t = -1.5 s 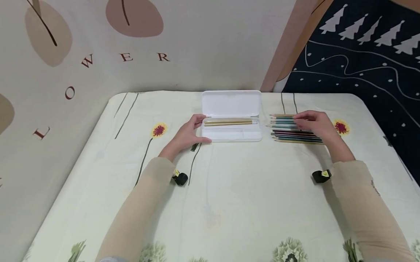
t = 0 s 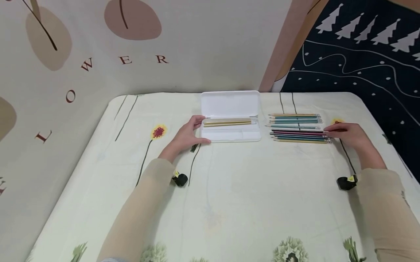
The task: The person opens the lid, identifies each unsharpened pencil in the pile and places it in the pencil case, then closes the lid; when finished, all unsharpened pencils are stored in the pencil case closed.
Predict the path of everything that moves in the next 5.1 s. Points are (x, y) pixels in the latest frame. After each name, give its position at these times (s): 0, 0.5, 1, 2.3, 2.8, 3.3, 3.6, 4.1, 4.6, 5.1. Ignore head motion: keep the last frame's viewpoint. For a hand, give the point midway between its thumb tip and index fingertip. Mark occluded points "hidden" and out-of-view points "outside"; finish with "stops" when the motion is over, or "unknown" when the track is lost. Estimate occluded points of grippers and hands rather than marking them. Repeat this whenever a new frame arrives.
black pencil: (297, 130) (298, 130) hidden (268, 121) (240, 123) (228, 125) (230, 128) stops

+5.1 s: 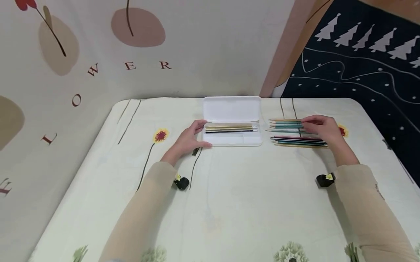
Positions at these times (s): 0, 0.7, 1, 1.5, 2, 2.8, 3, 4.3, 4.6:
red striped pencil: (301, 138) (301, 138) (301, 138) (301, 138) (301, 137) (303, 138) (299, 136) (269, 127) (253, 127)
right hand: (296, 121) (324, 127) unknown

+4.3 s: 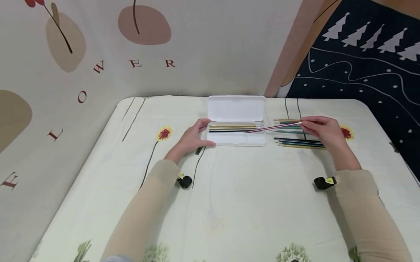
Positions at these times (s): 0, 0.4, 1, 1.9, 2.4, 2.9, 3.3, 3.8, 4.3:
red striped pencil: (274, 127) (257, 127) (238, 129) (236, 132) stops
right hand: (296, 119) (278, 120) (263, 123) (265, 123) (273, 123) (287, 123) (302, 124) (322, 127) (323, 134)

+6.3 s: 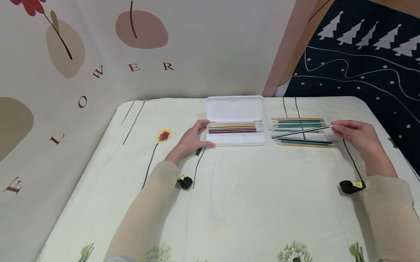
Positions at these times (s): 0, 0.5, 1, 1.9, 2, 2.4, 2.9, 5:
dark striped pencil: (303, 132) (294, 125) (277, 125) (236, 130) stops
dark blue striped pencil: (305, 140) (305, 140) (305, 140) (305, 140) (305, 140) (305, 140) (305, 140) (303, 131)
right hand: (327, 123) (318, 115) (295, 114) (257, 126) (257, 126) (272, 124) (305, 125) (331, 125)

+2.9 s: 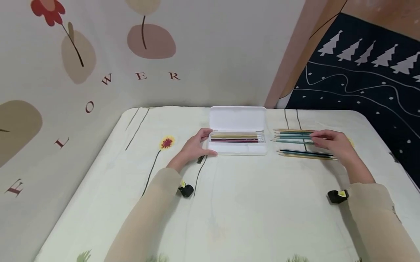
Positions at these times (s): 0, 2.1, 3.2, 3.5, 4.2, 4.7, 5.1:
dark blue striped pencil: (308, 152) (305, 141) (250, 135) (239, 136) (237, 141) stops
right hand: (306, 136) (332, 136) (273, 127) (261, 130) (259, 131) (262, 115) (260, 122)

